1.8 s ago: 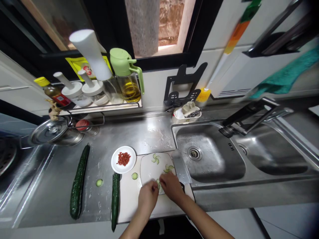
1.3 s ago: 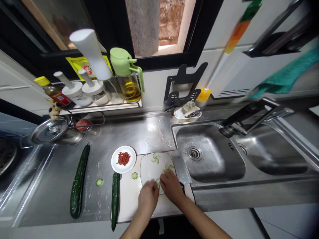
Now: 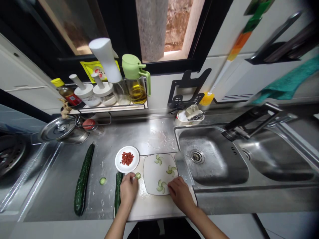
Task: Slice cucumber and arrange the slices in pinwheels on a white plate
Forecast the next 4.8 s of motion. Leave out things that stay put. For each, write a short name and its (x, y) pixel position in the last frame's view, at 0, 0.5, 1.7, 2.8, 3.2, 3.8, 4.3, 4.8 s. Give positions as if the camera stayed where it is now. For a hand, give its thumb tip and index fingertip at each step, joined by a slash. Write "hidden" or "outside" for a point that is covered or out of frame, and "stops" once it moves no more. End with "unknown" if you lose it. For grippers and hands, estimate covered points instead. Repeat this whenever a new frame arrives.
thin cucumber slice: (138, 175) (142, 177) (151, 177) (147, 173) stops
thin cucumber slice: hidden hidden hidden hidden hidden (138, 175) (139, 175) (145, 180)
left hand: (136, 178)/(137, 178) (143, 177)/(142, 177) (152, 177)/(151, 177) (145, 174)/(146, 173) (139, 174)/(140, 174) (137, 177)/(137, 176) (138, 176)/(138, 176) (146, 181)/(145, 181)
right hand: (172, 186)/(170, 189) (165, 183)/(162, 184) (159, 175)/(158, 178) (153, 169)/(153, 173) (155, 171)/(155, 174) (160, 183)/(157, 184) (160, 185)/(158, 186) (156, 184)/(151, 179)

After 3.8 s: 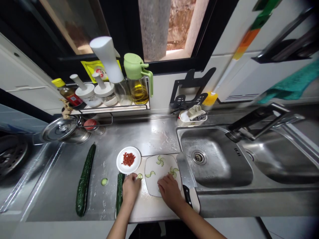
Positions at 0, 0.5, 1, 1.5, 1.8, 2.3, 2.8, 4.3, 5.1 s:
thin cucumber slice: (140, 176) (140, 176) (146, 182) (149, 183) (151, 182) (152, 175) stops
left hand: (139, 179)/(139, 177) (140, 177)/(140, 177) (148, 183)/(147, 183) (150, 178)/(151, 184) (152, 180)/(151, 179) (151, 174)/(151, 174) (150, 171)/(152, 172) (127, 168)/(130, 166) (130, 168)/(132, 167)
right hand: (162, 185)/(159, 186) (162, 187)/(160, 188) (158, 186)/(153, 181) (156, 184)/(154, 186) (157, 185)/(154, 187) (158, 181)/(156, 183) (157, 178)/(154, 180) (159, 180)/(157, 184) (160, 183)/(158, 186)

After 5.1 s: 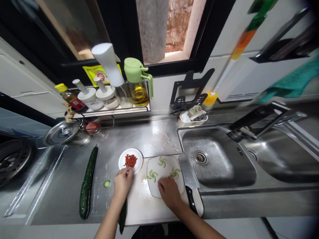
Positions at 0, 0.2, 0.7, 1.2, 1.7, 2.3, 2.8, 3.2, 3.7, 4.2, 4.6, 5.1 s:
small red garnish piece: (128, 171) (146, 175) (153, 175) stops
small red garnish piece: hidden hidden hidden hidden hidden (128, 164) (151, 166) (164, 163) (164, 163) (163, 162) hidden hidden
left hand: (132, 170)/(134, 169) (146, 177)/(149, 174) (153, 179)/(155, 176) (153, 179)/(155, 177) (132, 172)/(133, 170) (132, 165)/(133, 165) (150, 167)/(152, 166) (164, 163)/(165, 164) (163, 163)/(165, 164) (157, 165)/(160, 163) (151, 170)/(153, 168) (153, 171)/(155, 169)
right hand: (162, 184)/(160, 187) (162, 183)/(160, 186) (160, 182)/(155, 177) (159, 181)/(155, 177) (162, 181)/(158, 179) (164, 184)/(160, 183) (167, 179)/(164, 178) (171, 171)/(167, 166) (168, 169)/(165, 164) (169, 169)/(165, 162) (169, 163)/(167, 163) (166, 161)/(166, 162)

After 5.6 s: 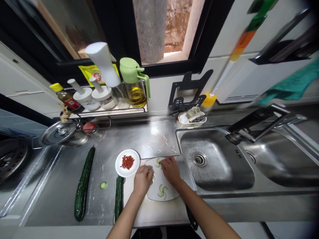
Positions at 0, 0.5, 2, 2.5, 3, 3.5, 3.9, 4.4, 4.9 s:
small red garnish piece: hidden (132, 169) (172, 176) stops
left hand: (151, 171)/(154, 169) (136, 168)/(137, 166) (172, 177)/(174, 179) (174, 175)/(176, 177) (173, 177)/(175, 179) (172, 178)/(174, 179) (161, 177)/(163, 179) (136, 175)/(137, 174) (129, 168)/(129, 168)
right hand: (164, 164)/(162, 165) (166, 168)/(164, 169) (180, 180)/(177, 180) (180, 179)/(176, 175) (179, 178)/(175, 175) (179, 178)/(175, 174) (179, 177)/(175, 174) (176, 182)/(172, 179) (170, 187)/(166, 186)

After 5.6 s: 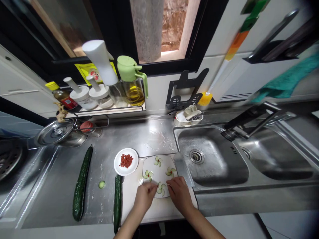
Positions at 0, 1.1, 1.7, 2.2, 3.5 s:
left hand: (156, 185)/(159, 189) (160, 189)/(163, 191) (153, 185)/(156, 187) (149, 187)/(147, 183) (144, 190)/(141, 185)
right hand: (172, 185)/(168, 184) (169, 192)/(163, 189) (174, 187)/(170, 185) (180, 181)/(178, 173) (173, 180)/(176, 173)

